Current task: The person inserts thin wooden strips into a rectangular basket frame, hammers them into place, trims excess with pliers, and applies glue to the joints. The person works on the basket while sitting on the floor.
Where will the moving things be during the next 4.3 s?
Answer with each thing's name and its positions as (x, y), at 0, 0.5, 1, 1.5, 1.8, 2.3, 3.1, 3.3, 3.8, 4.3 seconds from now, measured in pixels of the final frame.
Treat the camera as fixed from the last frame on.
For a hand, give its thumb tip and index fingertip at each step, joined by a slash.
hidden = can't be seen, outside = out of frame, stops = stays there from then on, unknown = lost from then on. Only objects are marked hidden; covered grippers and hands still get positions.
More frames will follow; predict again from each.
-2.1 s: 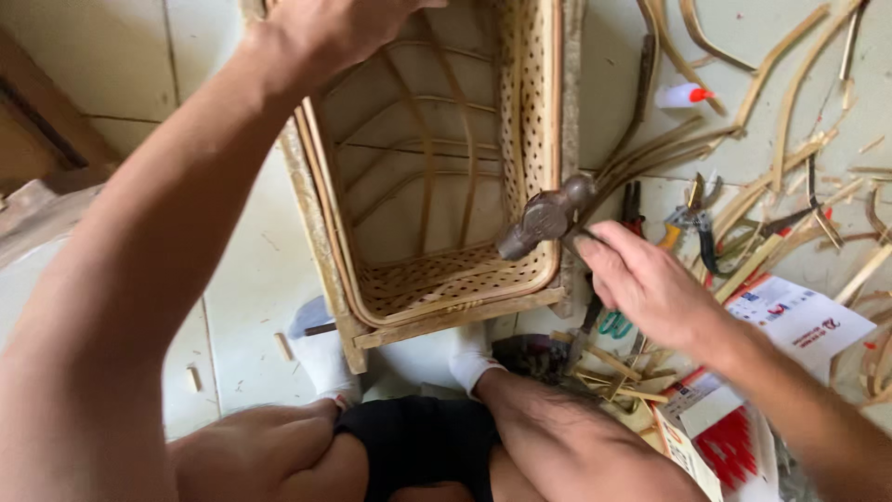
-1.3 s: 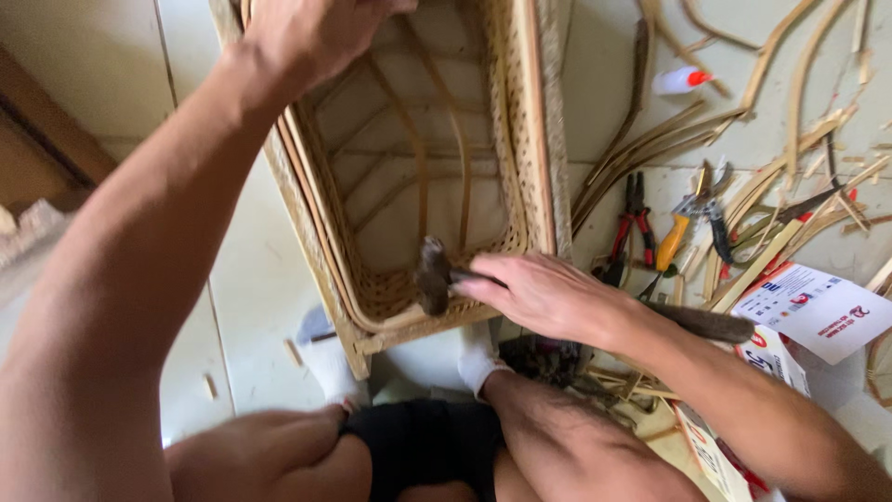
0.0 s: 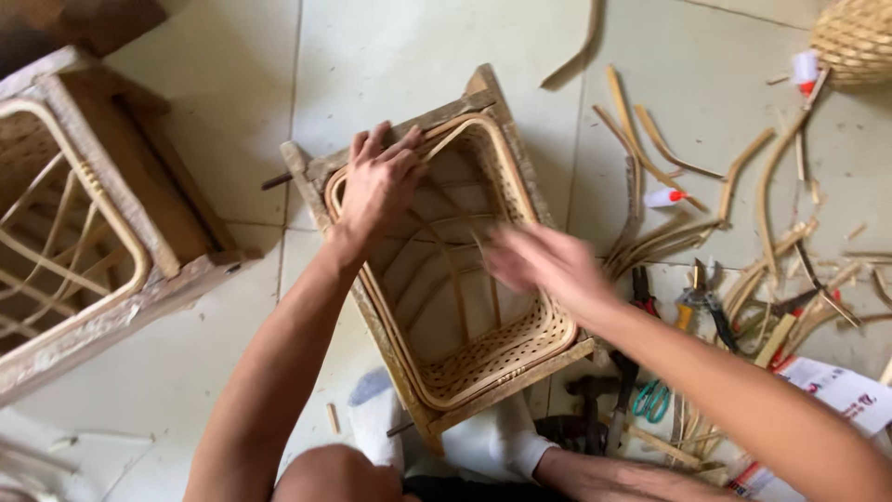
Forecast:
woven rectangular basket in wooden frame: (443, 262) (448, 258) (450, 257) (456, 251) (447, 249) (454, 243) (469, 254) (460, 254) (459, 261) (453, 254)
left hand: (423, 166)/(416, 160) (425, 170)/(415, 167) (419, 172)/(407, 169) (415, 170)/(405, 168) (411, 169)/(400, 167) (408, 164)/(398, 167) (424, 171)/(416, 140) (422, 168)/(415, 140) (414, 161)/(411, 140) (415, 159)/(416, 133)
right hand: (525, 236)/(509, 234) (491, 112)/(472, 121) (358, 293)/(357, 280) (369, 287)/(352, 276) (367, 286)/(358, 287) (370, 280)/(359, 279) (536, 198)/(506, 190) (528, 202)/(502, 195) (522, 209)/(497, 199) (435, 128)/(415, 101)

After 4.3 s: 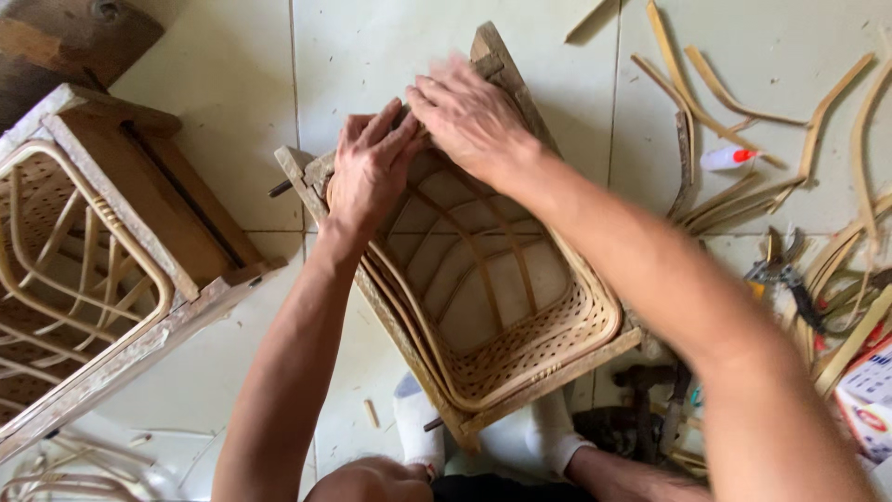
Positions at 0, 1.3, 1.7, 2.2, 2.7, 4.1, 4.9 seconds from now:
woven rectangular basket in wooden frame: (467, 251) (473, 240) (462, 243) (464, 241) (445, 252) (465, 238) (446, 202)
claw hammer with dark handle: (643, 416) (643, 416) (643, 416) (643, 416) (643, 416) (643, 416) (685, 413)
thin curved wooden strip: hidden (709, 188) (564, 236) (561, 238) (523, 241) (492, 154) (492, 154)
left hand: (418, 148)/(416, 118) (416, 146)/(421, 126) (406, 149)/(413, 130) (412, 149)/(417, 133) (410, 152)/(411, 119) (388, 173)/(345, 174) (365, 234)/(335, 237)
right hand: (441, 110)/(414, 82) (696, 49)/(672, 66) (514, 123)/(503, 103) (504, 130)/(490, 108) (450, 167)/(440, 140) (518, 340)/(511, 329) (679, 369)/(701, 361)

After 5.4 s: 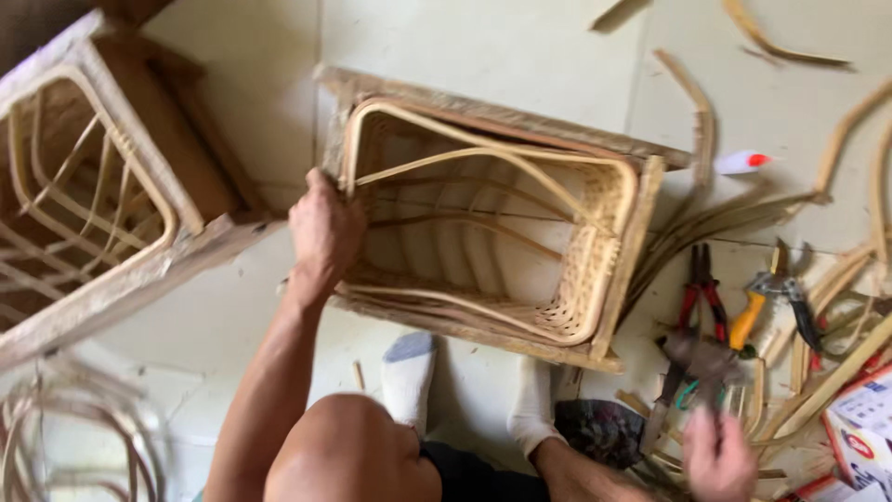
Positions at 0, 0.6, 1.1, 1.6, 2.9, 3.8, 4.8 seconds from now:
woven rectangular basket in wooden frame: (481, 223) (489, 219) (493, 210) (505, 195) (507, 198) (496, 184) (450, 181)
claw hammer with dark handle: (708, 411) (395, 129) (423, 169) (419, 280) (417, 199) (394, 195) (706, 299)
left hand: (352, 192)/(327, 189) (346, 202)/(319, 192) (352, 207)/(316, 185) (354, 221)/(317, 205) (367, 235)/(335, 224) (349, 211)/(318, 204) (478, 321)/(490, 258)
right hand: (685, 406)/(692, 406) (378, 138)/(383, 134) (390, 149)/(391, 149) (430, 217)/(391, 237) (375, 207)/(384, 202) (347, 197)/(357, 194) (689, 283)/(680, 288)

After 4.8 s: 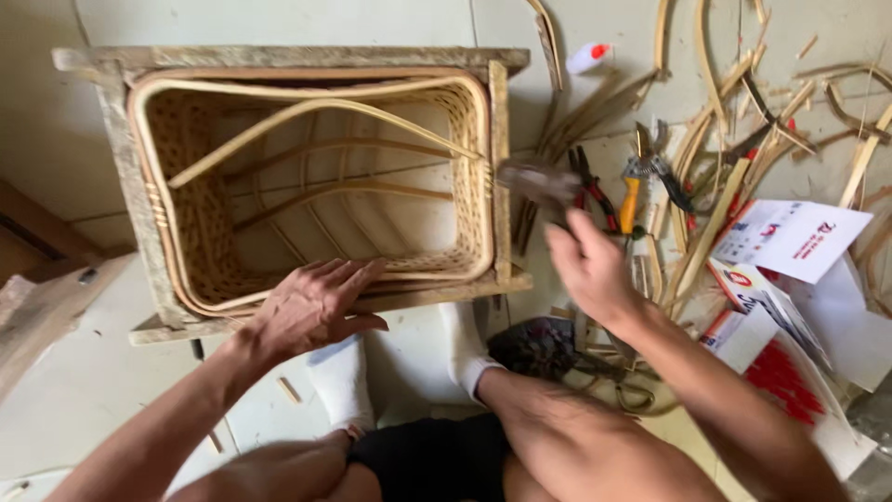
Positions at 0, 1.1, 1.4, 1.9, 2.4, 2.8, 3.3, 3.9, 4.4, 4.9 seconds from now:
woven rectangular basket in wooden frame: (318, 192) (323, 207) (323, 207) (323, 207) (323, 207) (323, 207) (323, 207) (323, 207) (323, 207) (315, 222)
claw hammer with dark handle: (578, 244) (553, 340) (540, 356) stops
red and black pliers: (588, 188) (588, 188) (589, 207) (639, 183) (590, 208) (614, 201) (610, 203) (419, 273) (453, 230) (456, 193)
left hand: (378, 327)/(373, 260) (323, 263)/(320, 243) (259, 264)/(256, 254) (286, 245)/(289, 226) (452, 247)/(457, 236) (450, 234)/(458, 224) (543, 221)/(511, 161) (404, 229)/(417, 234) (445, 177)/(434, 193) (435, 95)/(438, 70)
right hand: (551, 236)/(547, 242) (561, 325)/(569, 314) (598, 215)/(620, 202) (622, 179)/(641, 187) (638, 182)/(646, 198) (614, 206)/(636, 200) (601, 223)/(603, 217) (416, 275)/(411, 280) (444, 282)/(423, 238) (449, 215)/(437, 190)

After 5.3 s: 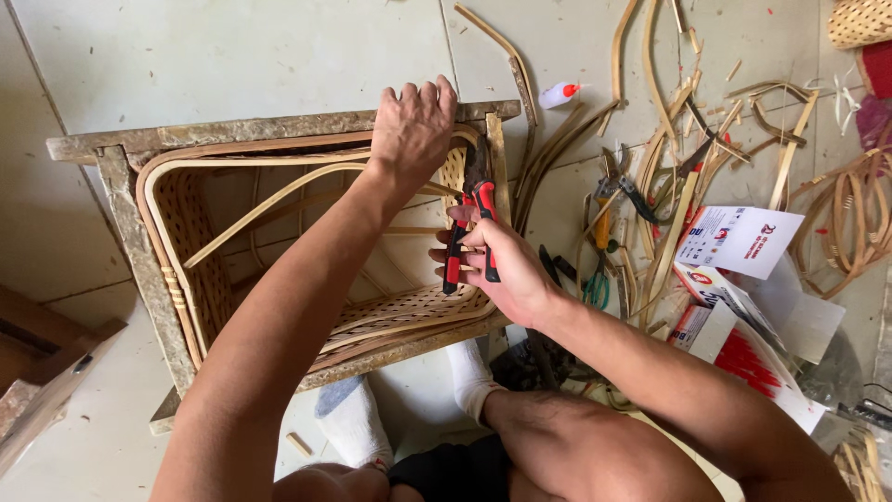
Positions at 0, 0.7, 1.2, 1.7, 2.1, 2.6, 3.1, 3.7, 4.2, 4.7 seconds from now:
woven rectangular basket in wooden frame: (318, 251) (315, 250) (326, 265) (331, 265) (330, 267) (328, 267) (311, 236) (315, 256) (273, 263) (292, 257)
red and black pliers: (472, 212) (470, 208) (318, 354) (263, 388) (239, 405) (253, 395) (237, 396) (153, 346) (560, 223) (574, 287)
left hand: (438, 117)/(437, 76) (438, 122)/(435, 72) (213, 422)/(216, 438) (233, 405)/(242, 434) (234, 404)/(243, 436) (236, 405)/(236, 433) (229, 400)/(229, 430) (176, 346)/(133, 344) (163, 319)/(115, 342) (161, 347)/(133, 354)
right hand: (471, 236)/(454, 216) (475, 234)/(455, 229) (368, 382)/(350, 354) (305, 404)/(311, 380) (285, 414)/(286, 387) (310, 398)/(283, 362) (304, 403)/(294, 372) (191, 368)/(232, 344) (535, 239)/(555, 242) (505, 348)/(517, 336)

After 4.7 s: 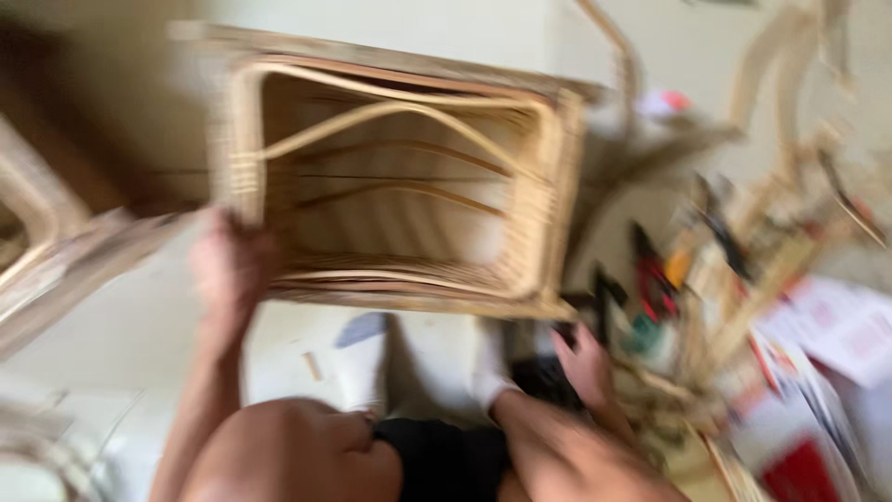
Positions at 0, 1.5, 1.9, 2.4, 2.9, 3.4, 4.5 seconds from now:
woven rectangular basket in wooden frame: (390, 179) (365, 193) (358, 200) (353, 199) (367, 188) stops
claw hammer with dark handle: (574, 351) (629, 327) (573, 371) (563, 364) (563, 364) (563, 364) hidden
thin curved wooden strip: hidden hidden hidden hidden (636, 188) (360, 98) (314, 187)
left hand: (261, 231)/(239, 229) (249, 221)/(206, 210) (243, 219)/(235, 242) (221, 219)/(213, 233) (223, 219)/(199, 202) (223, 212)/(194, 185) (215, 222)/(200, 192)
right hand: (556, 331)/(571, 323) (600, 322)/(613, 300) (573, 361)/(589, 345) (604, 238)/(589, 223) (615, 227)/(608, 216) (351, 125)/(325, 71) (252, 212)/(241, 195)

